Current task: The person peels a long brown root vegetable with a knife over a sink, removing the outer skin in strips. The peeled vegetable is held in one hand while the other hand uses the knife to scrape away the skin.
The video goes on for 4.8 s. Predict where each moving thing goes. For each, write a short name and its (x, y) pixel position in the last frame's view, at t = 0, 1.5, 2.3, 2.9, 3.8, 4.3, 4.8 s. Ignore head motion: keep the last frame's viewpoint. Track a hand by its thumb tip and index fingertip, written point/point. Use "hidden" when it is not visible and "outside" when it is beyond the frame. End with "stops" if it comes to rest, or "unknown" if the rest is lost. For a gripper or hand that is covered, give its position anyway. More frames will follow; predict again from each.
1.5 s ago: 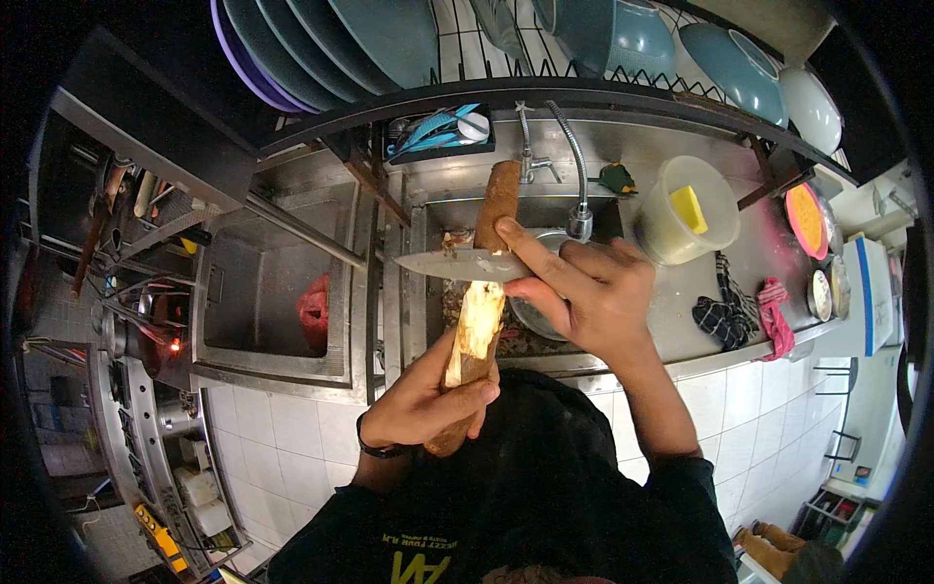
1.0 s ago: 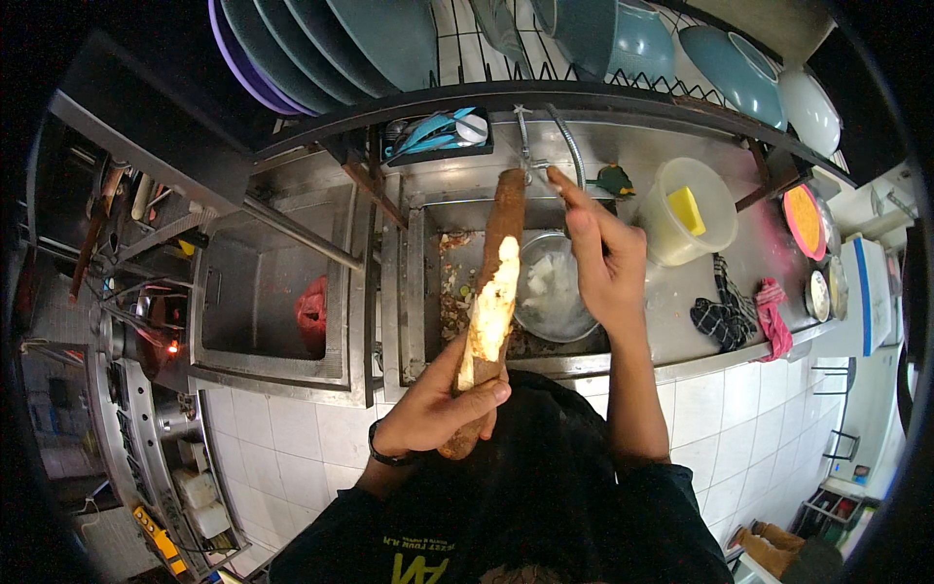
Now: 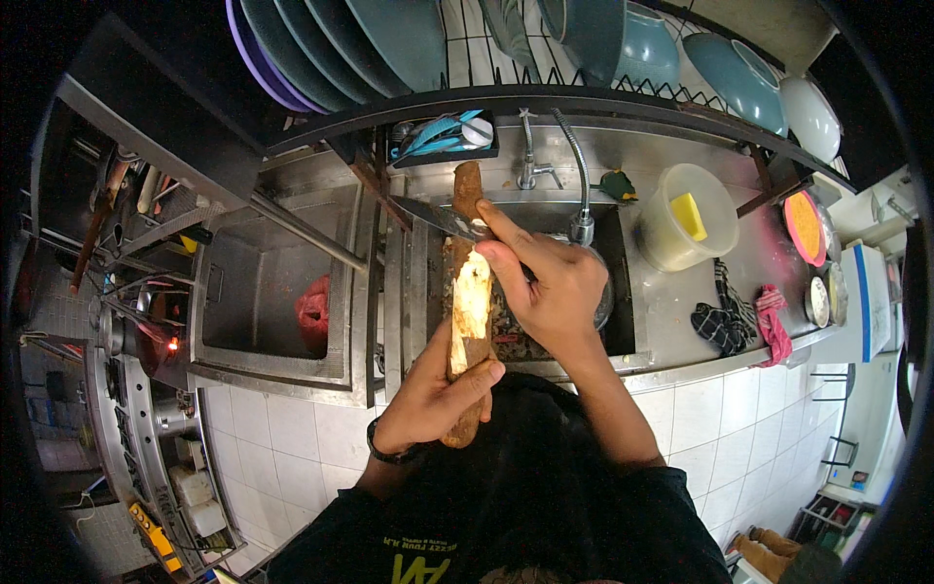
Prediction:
long brown cassava root: (471, 302) (507, 319) (490, 311) (497, 310) (503, 316) (487, 312) (482, 314)
black-handled kitchen knife: (479, 234) (561, 191) (495, 232) (562, 211) (561, 185) (515, 227) (496, 224)
left hand: (496, 369)/(486, 316) (518, 403)/(512, 341) (507, 389)/(503, 335) (517, 387)/(511, 336) (519, 395)/(513, 339) (505, 396)/(503, 351) (505, 387)/(500, 345)
right hand: (480, 251)/(489, 208) (552, 201)/(554, 164) (503, 249)/(513, 198) (546, 230)/(552, 175) (561, 194)/(557, 168) (518, 252)/(526, 180) (498, 234)/(500, 195)

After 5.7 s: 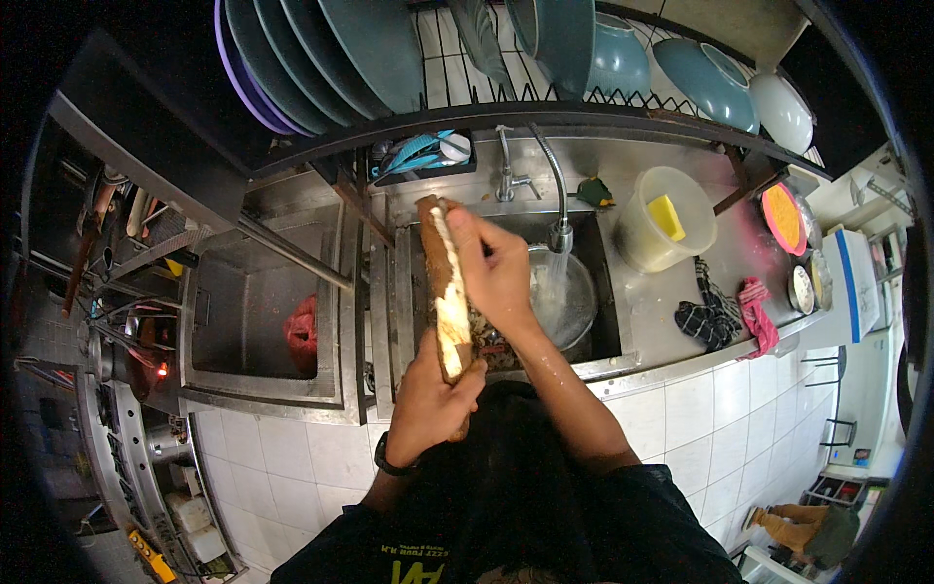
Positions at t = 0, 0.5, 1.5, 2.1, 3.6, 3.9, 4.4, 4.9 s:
long brown cassava root: (451, 311) (460, 317) (503, 345) (483, 339) (445, 312) (458, 315) (461, 315) (469, 322)
black-handled kitchen knife: (470, 238) (489, 220) (515, 224) (523, 241) (502, 261) (515, 258) (519, 255) (510, 249)
left hand: (485, 369)/(463, 348) (486, 382)/(472, 340) (505, 422)/(494, 374) (495, 408)/(486, 358) (426, 355)/(475, 356) (456, 383)/(483, 352) (471, 379)/(477, 354) (496, 370)/(478, 334)
right hand: (457, 216)/(448, 215) (496, 230)/(482, 196) (518, 235)/(516, 217) (530, 255)/(521, 215) (479, 311)/(472, 271) (475, 313)/(471, 294) (485, 304)/(484, 294) (498, 295)/(505, 284)

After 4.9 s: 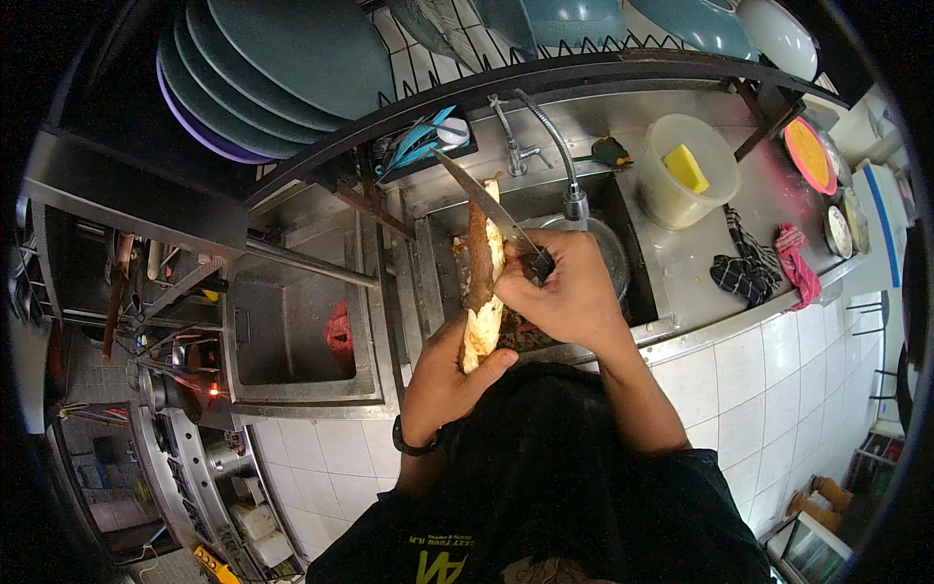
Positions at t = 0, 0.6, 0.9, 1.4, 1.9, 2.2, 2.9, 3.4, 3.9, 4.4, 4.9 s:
long brown cassava root: (482, 307) (476, 305) (461, 299) (402, 319) (395, 312) (399, 312) (408, 334) (423, 337) (428, 336) (427, 338) (424, 321)
black-handled kitchen knife: (508, 228) (496, 235) (521, 229) (472, 312) (508, 299) (513, 289) (476, 359) (490, 363) (484, 358) (479, 356) (471, 324)
left hand: (513, 354)/(493, 318) (506, 350)/(487, 323) (485, 354)/(489, 335) (444, 358)/(455, 296) (373, 352)/(390, 262) (368, 342)/(387, 281) (415, 363)/(411, 303) (429, 377)/(422, 308) (438, 362)/(421, 305) (450, 369)/(421, 304) (424, 351)/(422, 293)
right hand: (499, 277)/(510, 264) (491, 275)/(501, 253) (499, 268)/(484, 258) (465, 354)/(463, 263) (497, 335)/(497, 273) (506, 339)/(509, 259) (481, 403)/(444, 299) (502, 400)/(450, 300) (496, 384)/(451, 320) (493, 373)/(454, 324) (486, 341)/(468, 306)

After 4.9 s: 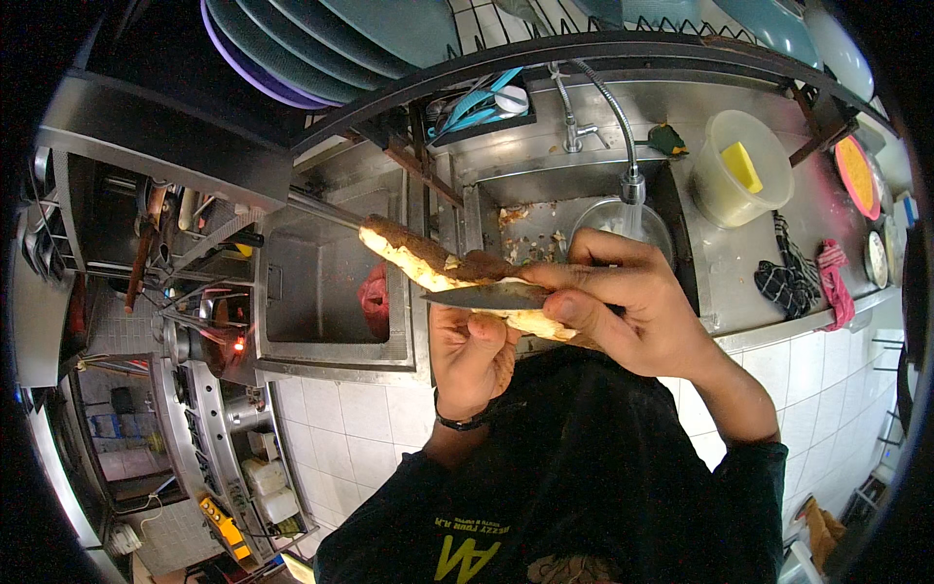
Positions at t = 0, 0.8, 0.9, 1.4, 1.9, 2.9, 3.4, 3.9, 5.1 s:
long brown cassava root: (479, 289) (473, 287) (474, 283) (504, 277) (501, 277) (483, 282) (455, 283) (447, 286) (474, 312)
black-handled kitchen knife: (533, 298) (537, 309) (558, 311) (535, 272) (508, 229) (484, 220) (492, 273) (617, 265) (512, 337)
left hand: (478, 322)/(477, 260) (479, 318)/(464, 258) (483, 318)/(472, 256) (517, 310)/(499, 256) (519, 296)/(496, 246) (502, 296)/(480, 254) (456, 307)/(444, 257) (393, 303)/(408, 252) (419, 327)/(451, 257)
right hand: (548, 317)/(530, 278) (546, 342)/(515, 242) (555, 340)/(522, 238) (560, 284)/(558, 247) (511, 268)/(520, 238) (493, 264)/(493, 238) (506, 299)/(496, 241) (607, 301)/(614, 188) (533, 369)/(481, 290)

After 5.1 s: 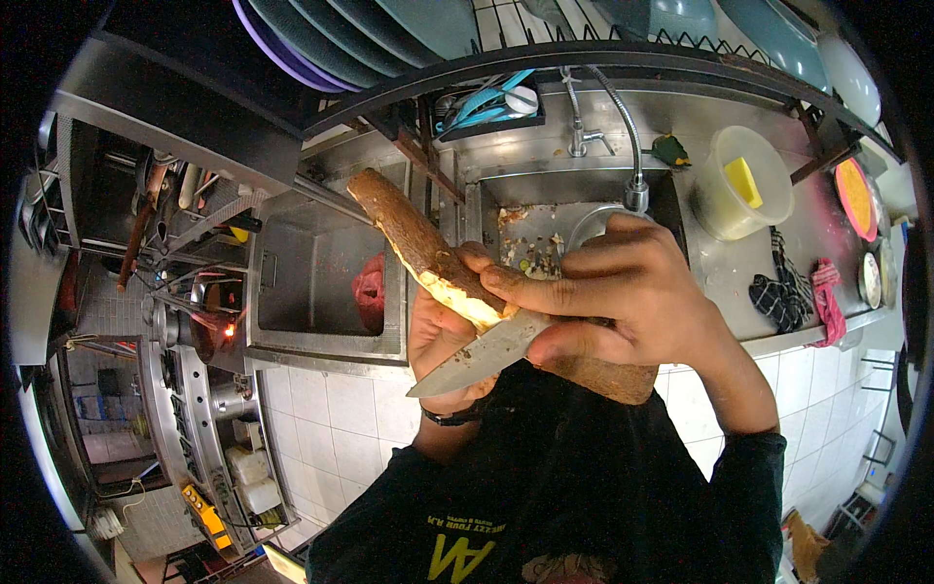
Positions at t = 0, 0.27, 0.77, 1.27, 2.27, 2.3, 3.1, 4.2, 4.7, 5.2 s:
long brown cassava root: (485, 307) (487, 305) (497, 303) (479, 280) (459, 271) (458, 271) (452, 277) (460, 272) stops
black-handled kitchen knife: (522, 333) (520, 330) (541, 275) (523, 284) (486, 276) (488, 276) (461, 297) (470, 286) (462, 271) (474, 278)
left hand: (429, 319)/(463, 250) (424, 320)/(456, 252) (455, 320)/(484, 248) (455, 293)/(458, 238) (450, 289)/(440, 238) (452, 290)/(438, 239) (474, 310)/(430, 246) (480, 302)/(447, 255) (478, 293)/(452, 244) (484, 289)/(457, 249)
right hand: (541, 366)/(495, 284) (539, 360)/(505, 289) (549, 281)/(532, 290) (506, 299)/(490, 241) (492, 274)/(464, 201) (487, 284)/(463, 201) (469, 327)/(463, 252) (473, 316)/(465, 245) (473, 282)/(478, 242) (469, 298)/(460, 231)

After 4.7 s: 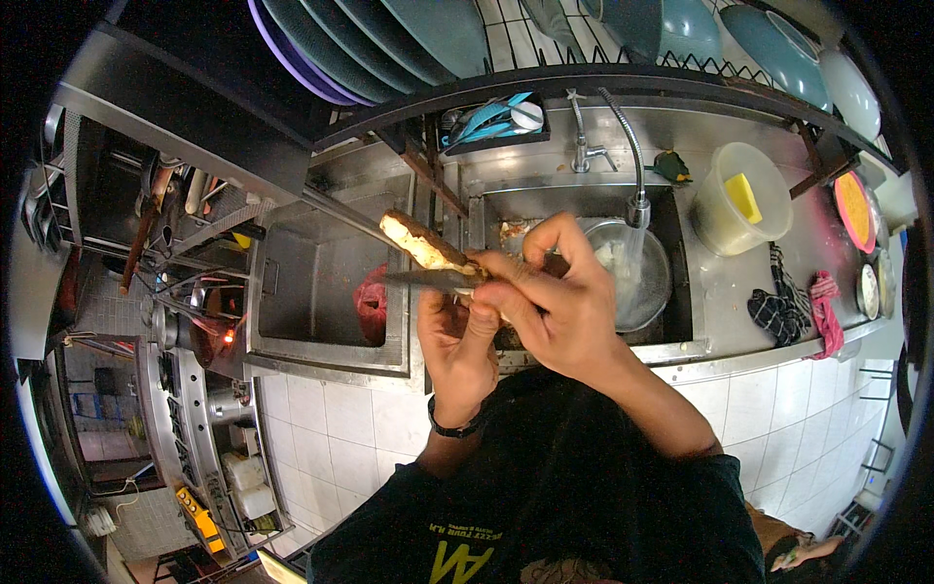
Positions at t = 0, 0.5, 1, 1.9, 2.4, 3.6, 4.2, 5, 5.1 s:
long brown cassava root: (467, 280) (467, 282) (473, 271) (489, 276) (482, 267) (490, 269) (485, 265) (551, 297) (551, 297)
black-handled kitchen knife: (470, 286) (482, 294) (479, 279) (486, 241) (497, 227) (490, 228) (518, 215) (600, 239) (596, 257)
strip of cassava peel: hidden hidden hidden hidden hidden (502, 225) (505, 212) (588, 257) (584, 258)
left hand: (485, 308)/(460, 259) (490, 304)/(464, 264) (498, 300)/(476, 255) (476, 285)/(479, 243) (494, 281)/(477, 260) (492, 284)/(480, 246) (476, 260)/(474, 240) (532, 301)/(524, 301) (540, 299)/(532, 297)
right hand: (481, 298)/(486, 258) (477, 313)/(469, 247) (480, 297)/(484, 247) (493, 251)/(482, 234) (479, 250)/(492, 223) (491, 242)/(501, 227) (495, 223)/(492, 228) (581, 255)/(588, 252) (575, 262)/(586, 259)

